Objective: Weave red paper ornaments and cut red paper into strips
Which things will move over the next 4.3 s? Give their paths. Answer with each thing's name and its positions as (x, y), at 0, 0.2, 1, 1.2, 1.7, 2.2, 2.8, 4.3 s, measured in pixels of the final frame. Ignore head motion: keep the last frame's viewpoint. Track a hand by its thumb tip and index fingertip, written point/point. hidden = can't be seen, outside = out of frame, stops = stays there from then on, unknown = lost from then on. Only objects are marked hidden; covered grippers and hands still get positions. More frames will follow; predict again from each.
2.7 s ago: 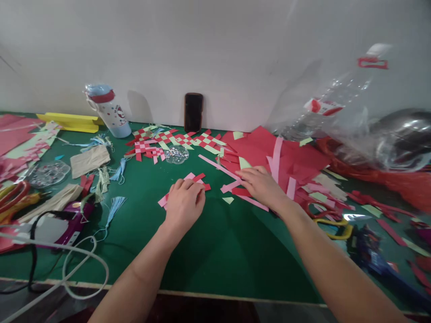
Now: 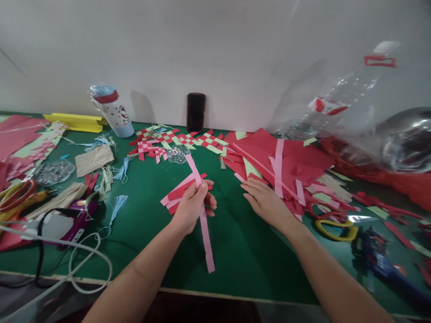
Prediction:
long pink paper strip: (203, 213) (203, 213) (230, 193) (260, 175) (229, 205) (222, 205) (221, 178) (251, 189)
left hand: (209, 180)/(212, 184) (211, 182)/(215, 187) (229, 200)/(231, 208) (230, 206)/(231, 210) (224, 201)/(236, 209) (223, 193)/(236, 209) (220, 190)/(224, 194) (229, 200)/(226, 201)
right hand: (246, 193)/(239, 185) (248, 188)/(244, 179) (237, 183)/(235, 184) (264, 171)/(260, 173) (238, 189)/(226, 185) (232, 193)/(223, 190) (243, 185)/(240, 181) (232, 193)/(231, 197)

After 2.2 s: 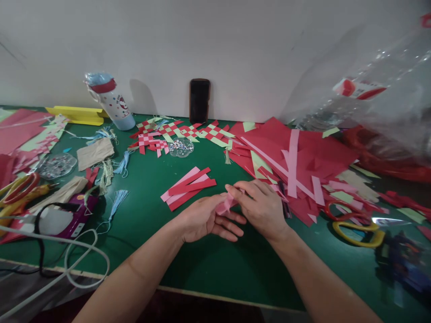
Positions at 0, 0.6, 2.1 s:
long pink paper strip: (226, 204) (225, 174) (260, 187)
left hand: (227, 191)/(241, 208) (223, 187)/(229, 191) (234, 198)/(231, 199)
right hand: (238, 190)/(227, 187) (250, 182)/(247, 177) (237, 191)/(236, 195)

